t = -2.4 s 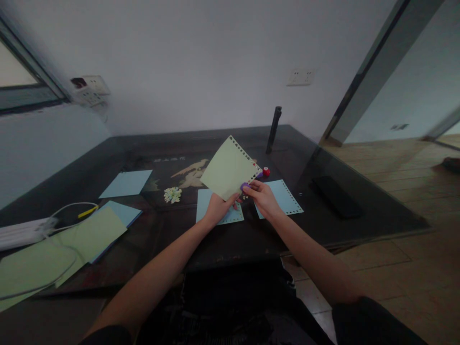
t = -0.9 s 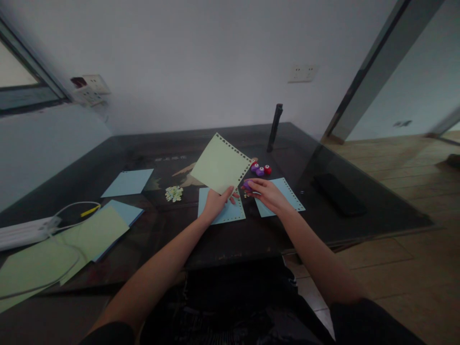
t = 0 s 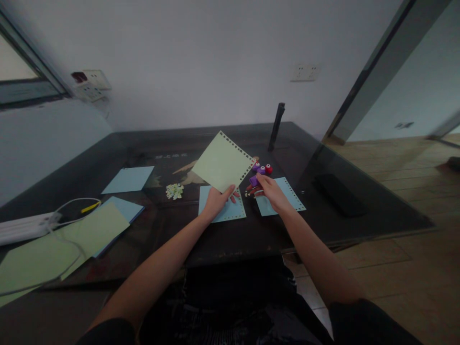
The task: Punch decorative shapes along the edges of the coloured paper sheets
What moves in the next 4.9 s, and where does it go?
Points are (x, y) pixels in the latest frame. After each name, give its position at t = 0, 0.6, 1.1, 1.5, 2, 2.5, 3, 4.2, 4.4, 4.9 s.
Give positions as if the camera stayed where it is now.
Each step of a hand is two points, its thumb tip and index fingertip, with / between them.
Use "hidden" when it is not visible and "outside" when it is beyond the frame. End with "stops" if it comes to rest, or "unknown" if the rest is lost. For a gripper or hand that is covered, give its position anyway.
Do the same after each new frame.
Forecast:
green paper sheet with punched edges: (223, 164) (224, 164) (223, 164) (224, 165) (224, 164) (224, 165) (224, 167) (239, 175) (240, 175) (248, 179)
purple craft punch: (254, 180) (247, 186) (252, 181) (257, 183) (257, 182) (254, 182) (283, 158) (267, 162) (267, 161) hidden
left hand: (235, 186)/(238, 195) (235, 186)/(238, 196) (235, 186)/(238, 195) (236, 186)/(238, 196) (236, 186)/(238, 197) (236, 186)/(238, 197) (235, 187)/(237, 196) (238, 194)/(235, 193) (238, 195)/(236, 193) (243, 199)/(240, 196)
right hand: (255, 173)/(253, 182) (248, 179)/(247, 186) (252, 175)/(251, 182) (254, 181)/(257, 185) (253, 177)/(256, 182) (251, 178)/(252, 180) (276, 160)/(279, 152) (268, 159)/(266, 163) (267, 159)/(264, 162) (265, 172)/(263, 174)

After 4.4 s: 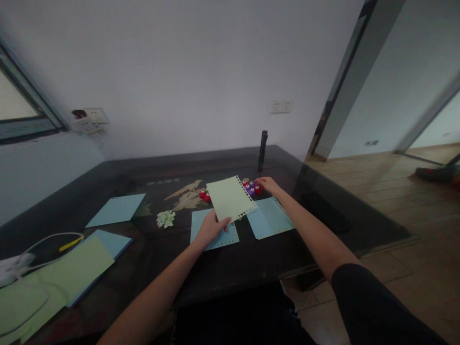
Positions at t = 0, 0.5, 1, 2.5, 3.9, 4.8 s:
green paper sheet with punched edges: (231, 198) (238, 201) (253, 204) (269, 217) (265, 216) (269, 216)
left hand: (230, 218)/(227, 217) (235, 222)/(231, 219) (238, 208)/(230, 193) (251, 216)/(250, 210) (257, 231)/(255, 220) (205, 213)/(207, 208)
right hand: (256, 180)/(254, 183) (254, 194)/(253, 195) (268, 198)/(266, 192) (285, 207)/(283, 203) (282, 212)/(279, 208) (223, 212)/(222, 207)

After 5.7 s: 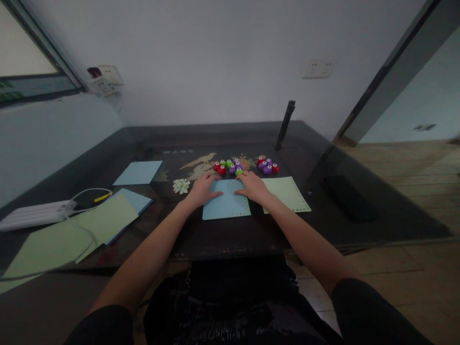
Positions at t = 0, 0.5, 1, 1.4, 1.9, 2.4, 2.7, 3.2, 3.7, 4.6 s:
blue paper sheet with punched edges: (226, 198) (225, 197) (225, 175) (230, 165) (229, 163) (229, 163) (230, 165) (246, 153) (271, 151) (273, 152)
left hand: (221, 193)/(220, 181) (215, 183)/(216, 179) (210, 171)/(207, 166) (217, 176)/(217, 181) (216, 175)/(216, 179) (217, 174)/(217, 180) (218, 175)/(217, 180) (211, 172)/(214, 174) (215, 180)/(219, 179) (226, 165)/(228, 160)
right hand: (235, 193)/(236, 180) (237, 186)/(239, 183) (237, 180)/(237, 178) (241, 171)/(241, 169) (240, 175)/(240, 175) (243, 167)/(244, 174) (242, 170)/(244, 173) (251, 167)/(253, 167) (273, 166)/(275, 166) (275, 167)/(275, 167)

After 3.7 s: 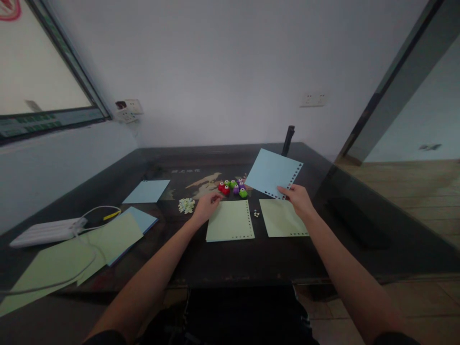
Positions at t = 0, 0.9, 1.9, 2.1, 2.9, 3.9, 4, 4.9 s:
blue paper sheet with punched edges: (273, 173) (274, 174) (277, 172) (277, 173) (286, 170) (297, 165) (296, 165) (266, 176)
purple craft punch: (241, 186) (241, 186) (241, 186) (241, 186) (241, 186) (243, 181) (245, 180) (249, 201)
left hand: (219, 200)/(223, 199) (230, 185)/(232, 180) (230, 186)/(229, 177) (231, 187)/(227, 177) (224, 180)/(226, 177) (246, 180)/(242, 182) (247, 178)/(243, 179) (254, 205)/(251, 198)
right hand: (276, 188)/(278, 187) (278, 189)/(278, 188) (280, 187)/(280, 186) (280, 188)/(281, 186) (287, 185)/(288, 183) (298, 180)/(299, 179) (296, 181)/(297, 179) (268, 194)/(269, 191)

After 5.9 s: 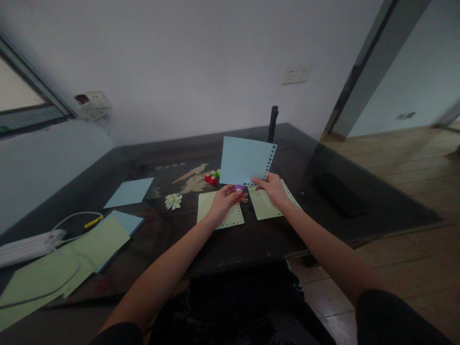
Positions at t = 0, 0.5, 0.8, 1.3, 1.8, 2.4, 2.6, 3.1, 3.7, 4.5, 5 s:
right hand: (251, 179)/(252, 178) (248, 184)/(249, 182) (247, 185)/(249, 185) stops

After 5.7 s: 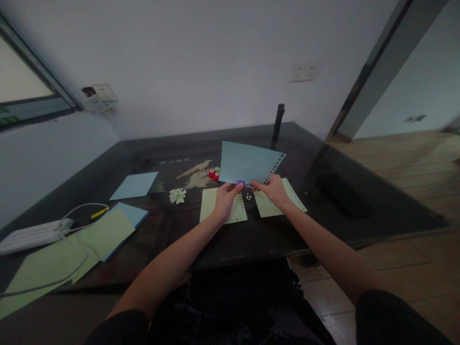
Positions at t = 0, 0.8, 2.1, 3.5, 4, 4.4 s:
blue paper sheet with punched edges: (249, 164) (248, 161) (260, 152) (284, 139) (291, 137) (291, 136)
purple craft punch: (241, 184) (241, 184) (246, 193) (245, 180) hidden hidden
left hand: (244, 184)/(243, 183) (245, 186)/(244, 182) (245, 183)/(249, 193) (245, 173)/(246, 181) (258, 163)/(252, 168) (256, 166)/(250, 168)
right hand: (249, 183)/(252, 184) (251, 179)/(253, 182) (260, 172)/(261, 176) (278, 159)/(278, 163) (285, 155)/(283, 161) (285, 156)/(282, 160)

